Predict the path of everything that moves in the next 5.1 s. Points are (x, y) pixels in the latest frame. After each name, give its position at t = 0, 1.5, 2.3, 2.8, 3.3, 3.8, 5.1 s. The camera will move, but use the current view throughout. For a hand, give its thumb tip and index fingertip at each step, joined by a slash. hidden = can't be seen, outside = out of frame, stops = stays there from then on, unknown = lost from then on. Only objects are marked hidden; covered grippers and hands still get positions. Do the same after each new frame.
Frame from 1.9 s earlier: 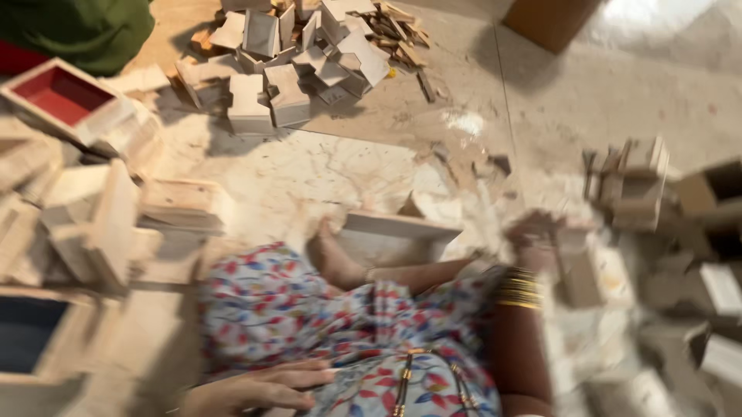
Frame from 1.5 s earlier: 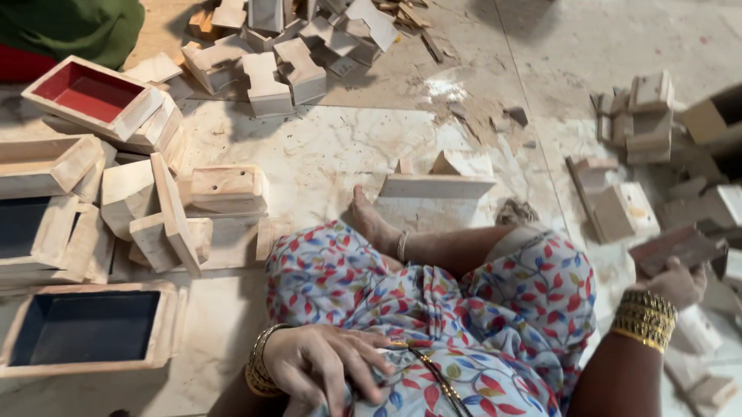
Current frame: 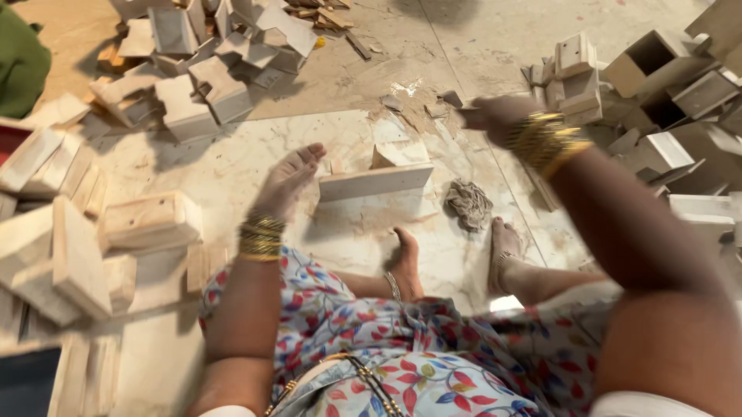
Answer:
wooden board with two attached blocks: (377, 178) (388, 198) (382, 197) (385, 195) (371, 194) (371, 205) (381, 205)
sandpaper block: (472, 114) (401, 168) (401, 168) (401, 168) (395, 164) hidden (425, 171)
left hand: (312, 170)/(315, 154) (350, 215)/(339, 210) (340, 214)/(332, 206) (346, 213)/(337, 197) (349, 206)/(326, 176) (343, 220)/(339, 207) (347, 226)/(337, 218)
right hand: (480, 124)/(462, 114) (565, 290)/(558, 274) (595, 292)/(611, 279) (584, 290)/(594, 280) (409, 177)/(398, 172) (389, 179)/(394, 168) (411, 180)/(415, 171)

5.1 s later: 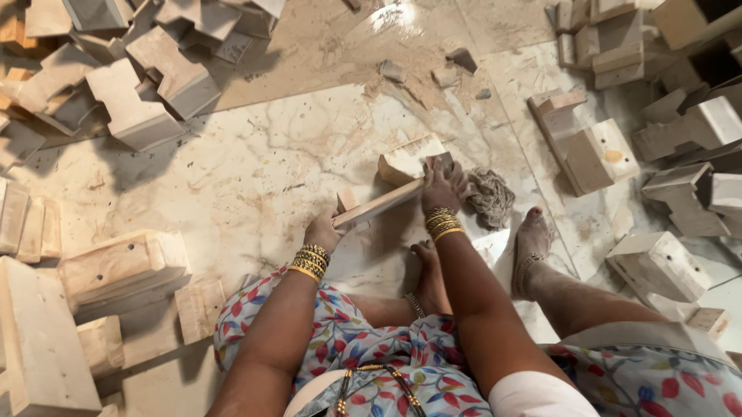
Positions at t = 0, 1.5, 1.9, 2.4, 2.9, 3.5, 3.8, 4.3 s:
sandpaper block: (438, 163) (442, 167) (433, 174) (448, 172) (444, 171) (407, 184) (449, 168) (445, 167)
right hand: (421, 170)/(424, 158) (431, 167)/(438, 159) (417, 181)/(412, 174) (427, 174)/(430, 166) (425, 175)/(432, 171) (399, 196)/(406, 188) (431, 171)/(430, 169) (423, 173)/(425, 167)

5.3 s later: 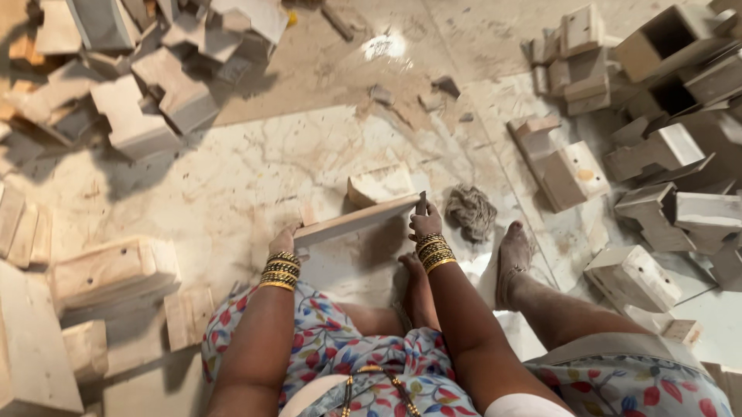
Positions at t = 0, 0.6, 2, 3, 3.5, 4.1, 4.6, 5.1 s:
wooden board with two attached blocks: (362, 213) (355, 210) (353, 209) (350, 208) (351, 208) (348, 211) (354, 210) (345, 211)
sandpaper block: (422, 204) (420, 218) (405, 192) (378, 206) (406, 190) (388, 202) (411, 184) (365, 179)
right hand: (413, 212)/(423, 198) (425, 210)/(419, 202) (391, 205)/(388, 195) (388, 204)/(383, 198) (397, 201)/(388, 196) (387, 205)/(381, 197) (405, 188)/(404, 183) (363, 189)/(357, 194)

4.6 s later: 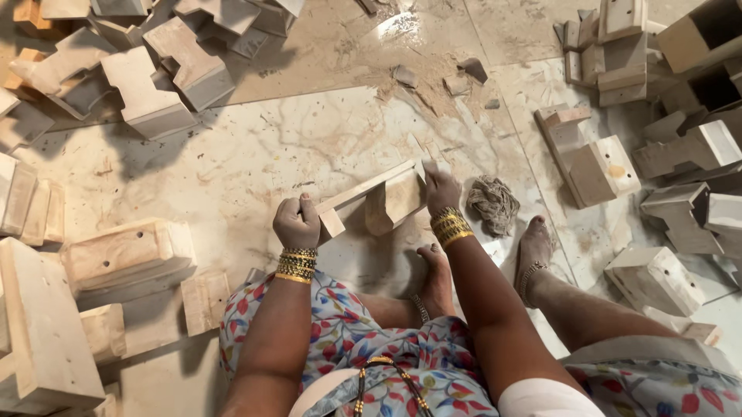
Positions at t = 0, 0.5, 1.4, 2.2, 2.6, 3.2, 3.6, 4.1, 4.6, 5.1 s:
wooden board with two attached blocks: (371, 196) (362, 196) (387, 190) (367, 197) (363, 201) (367, 195) (377, 196) (386, 195) stops
sandpaper block: (429, 170) (382, 164) (332, 194) (413, 153) (394, 159) (408, 150) (359, 177) (345, 191) (336, 195) (330, 198)
right hand: (422, 175)/(421, 168) (380, 174)/(374, 179) (345, 207)/(340, 208) (399, 166)/(398, 168) (392, 171)/(388, 173) (397, 158)/(397, 160) (368, 197)/(363, 197) (361, 204)/(355, 203) (353, 205)/(347, 205) (350, 213)/(343, 201)

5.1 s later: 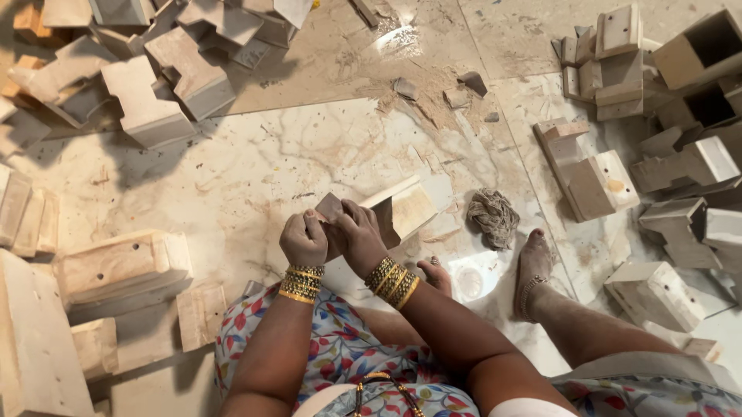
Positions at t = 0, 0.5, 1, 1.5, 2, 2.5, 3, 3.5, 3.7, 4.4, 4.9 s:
wooden board with two attached blocks: (386, 208) (393, 202) (363, 209) (363, 211) (367, 212) (370, 212) (368, 213) (370, 210) (374, 203) (369, 203) (368, 207)
sandpaper block: (329, 208) (343, 197) (366, 181) (399, 166) (409, 165) (416, 163) (406, 169) (400, 201) (419, 186) (409, 188) (406, 192)
right hand: (349, 224)/(342, 212) (353, 211)/(353, 204) (364, 203)/(365, 198) (392, 176)/(388, 182) (398, 179)/(397, 180) (405, 176)/(404, 172) (408, 175)/(410, 174) (402, 211)/(397, 199) (409, 200)/(405, 190) stops

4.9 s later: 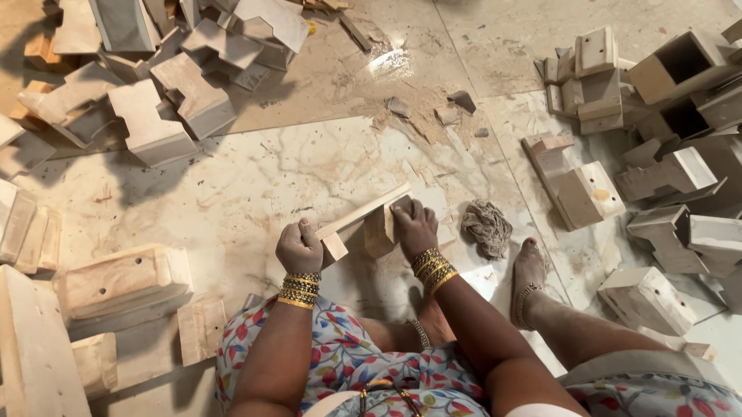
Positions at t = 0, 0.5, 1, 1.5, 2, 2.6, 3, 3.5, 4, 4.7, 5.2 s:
sandpaper block: (401, 206) (416, 195) (408, 198) (392, 210) (394, 217) (413, 204) (404, 202) (422, 199) (420, 215) (417, 215) (388, 232)
right hand: (405, 213)/(396, 204) (409, 215)/(399, 200) (408, 218)/(397, 205) (401, 214)/(392, 204) (404, 215)/(392, 205) (401, 220)/(395, 210) (397, 222)/(390, 209) (433, 195)/(425, 191) (424, 215)/(426, 210) (413, 217)/(417, 215) (406, 222)/(407, 220)

